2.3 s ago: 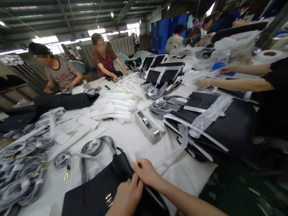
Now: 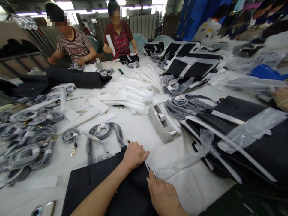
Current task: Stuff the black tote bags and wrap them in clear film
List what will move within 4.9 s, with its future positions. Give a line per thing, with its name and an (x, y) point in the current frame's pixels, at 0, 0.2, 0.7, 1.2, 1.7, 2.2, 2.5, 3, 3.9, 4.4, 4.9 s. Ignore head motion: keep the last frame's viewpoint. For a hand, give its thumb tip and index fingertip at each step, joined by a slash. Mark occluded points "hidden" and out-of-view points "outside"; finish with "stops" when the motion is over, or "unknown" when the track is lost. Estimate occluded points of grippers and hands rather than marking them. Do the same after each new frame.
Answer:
black tote bag: (110, 192) (108, 196) (104, 206) (108, 209) (107, 207) (107, 207) (109, 203) (108, 202) (108, 195) stops
clear film strip: (185, 162) (185, 162) (185, 162) (185, 162) (179, 167) (178, 162) (178, 162) (179, 167) (186, 153) (196, 157) (207, 150)
white foam sheet: (147, 166) (146, 165) (151, 172) (157, 181) stops
left hand: (149, 152)/(143, 156) (149, 151)/(142, 155) (155, 202)/(151, 176) (156, 214)/(156, 190) (155, 212)/(157, 191) (155, 211)/(156, 192) (155, 211)/(157, 192) (154, 209)/(157, 192) (156, 209)/(156, 191) (154, 205)/(157, 190) (153, 205)/(157, 190)
right hand: (151, 177)/(149, 170) (144, 184)/(139, 169) (145, 188)/(139, 174) (181, 171)/(187, 164) (170, 174)/(174, 172) (164, 166)/(166, 166) (187, 153)/(189, 154) (182, 159)/(183, 156) (207, 133)/(207, 131) (221, 130)/(216, 133) outside

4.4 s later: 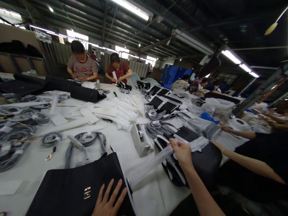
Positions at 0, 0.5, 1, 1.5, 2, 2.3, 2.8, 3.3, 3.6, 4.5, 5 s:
black tote bag: (82, 193) (82, 196) (80, 204) (77, 208) (77, 207) (77, 206) (82, 203) (80, 202) (79, 200) (79, 198) (75, 201)
clear film strip: (158, 160) (164, 155) (160, 158) outside (81, 210) (81, 209) (77, 211) (77, 213) (73, 213) (73, 214) outside
left hand: (122, 207)/(127, 189) (121, 208)/(127, 189) (121, 211)/(126, 188) (120, 208)/(124, 185) outside/(105, 200) (72, 203)/(79, 204) outside outside outside outside outside
right hand: (169, 139)/(169, 143) (203, 130)/(194, 134) (136, 171)/(136, 174) (114, 200)/(105, 196) (108, 198)/(101, 192) (103, 204)/(100, 194) (101, 203)/(100, 197) (54, 215)/(56, 208) (54, 213)/outside (51, 211)/outside (57, 203)/(59, 206)

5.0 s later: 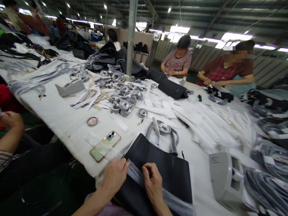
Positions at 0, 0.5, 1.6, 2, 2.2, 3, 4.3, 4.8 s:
black tote bag: (153, 178) (152, 178) (151, 179) (152, 177) (152, 176) (152, 179) (150, 185) (150, 185)
clear film strip: (146, 183) (152, 181) (154, 186) (152, 182) (152, 182) (154, 188) (148, 187) (147, 184)
left hand: (128, 162)/(125, 168) (127, 160)/(125, 165) (114, 156)/(113, 159) (115, 152)/(114, 156) (119, 149)/(117, 157) (134, 168)/(138, 166) (142, 189)/(153, 182) (153, 207)/(161, 192)
right hand: (144, 166)/(143, 168) (134, 179)/(130, 168) (127, 182)/(125, 163) (127, 181)/(125, 164) (128, 182)/(125, 164) (130, 187)/(129, 163) (166, 196)/(165, 184) (166, 192)/(166, 182)

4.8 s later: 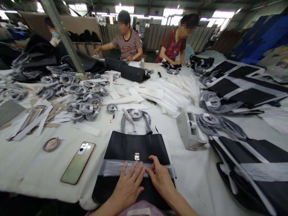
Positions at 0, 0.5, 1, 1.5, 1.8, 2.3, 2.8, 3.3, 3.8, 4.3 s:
black tote bag: (136, 169) (136, 168) (137, 164) (136, 157) (138, 154) (137, 153) (139, 154) (138, 153) (137, 159) (137, 162)
clear film strip: (136, 169) (137, 168) (140, 168) (133, 164) (130, 162) (144, 140) (127, 160) (127, 160) (126, 163) (122, 155)
left hand: (142, 185)/(145, 169) (145, 187)/(146, 168) (138, 175)/(140, 158) (96, 143)/(98, 143) (121, 139)/(123, 134) (126, 131)/(130, 132) (132, 128)/(133, 131) (133, 129)/(132, 132) (125, 158)/(127, 155) (111, 159)/(113, 158)
right hand: (149, 167)/(148, 158) (149, 165)/(147, 163) (150, 164)/(150, 168) (154, 160)/(155, 160) (177, 125)/(188, 117) (127, 120)/(132, 121) (155, 112)/(156, 106) (133, 120)/(131, 119) (139, 148)/(133, 148) (141, 163)/(134, 162)

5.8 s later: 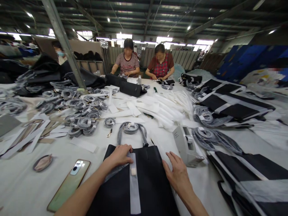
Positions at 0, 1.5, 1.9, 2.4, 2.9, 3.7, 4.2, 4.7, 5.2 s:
black tote bag: (134, 184) (132, 189) (132, 186) (133, 188) (132, 190) (130, 191) (130, 192) (127, 188) (130, 186)
clear film strip: (116, 171) (112, 171) (112, 171) (114, 167) (133, 171) (182, 158) (166, 153) (134, 176) (128, 181)
left hand: (132, 161)/(132, 153) (132, 155)/(130, 155) (131, 155)/(131, 155) (133, 190)/(140, 174) (149, 184)/(146, 164) (144, 191)/(146, 172) (143, 195)/(146, 176) (109, 186)/(111, 175) (94, 171)/(97, 159)
right hand: (164, 159)/(165, 153) (139, 176)/(139, 169) (137, 172)/(137, 165) (161, 152)/(166, 159) (150, 171)/(148, 176) (192, 166)/(185, 167) (161, 164)/(167, 177) (128, 173)/(132, 182) (124, 181)/(121, 180)

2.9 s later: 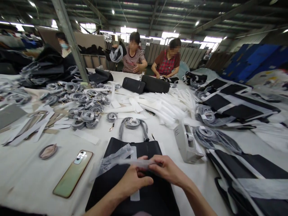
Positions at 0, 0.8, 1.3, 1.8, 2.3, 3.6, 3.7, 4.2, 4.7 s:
clear film strip: (135, 163) (183, 153) (168, 147) (135, 167) (129, 172) (135, 169) (134, 167) (134, 170) (135, 174)
left hand: (150, 175)/(147, 157) (144, 182)/(147, 164) (143, 186)/(146, 169) (111, 175)/(113, 166) (98, 161)/(100, 150) (116, 163)/(118, 152) (126, 170)/(131, 158) (128, 172)/(134, 162) (129, 175)/(140, 168)
right hand: (151, 164)/(150, 168) (192, 161)/(185, 163) (163, 157)/(168, 170) (130, 164)/(133, 173) (126, 172)/(123, 171) (116, 184)/(109, 173) (117, 186)/(111, 177) (124, 180)/(116, 175) (150, 164)/(150, 160)

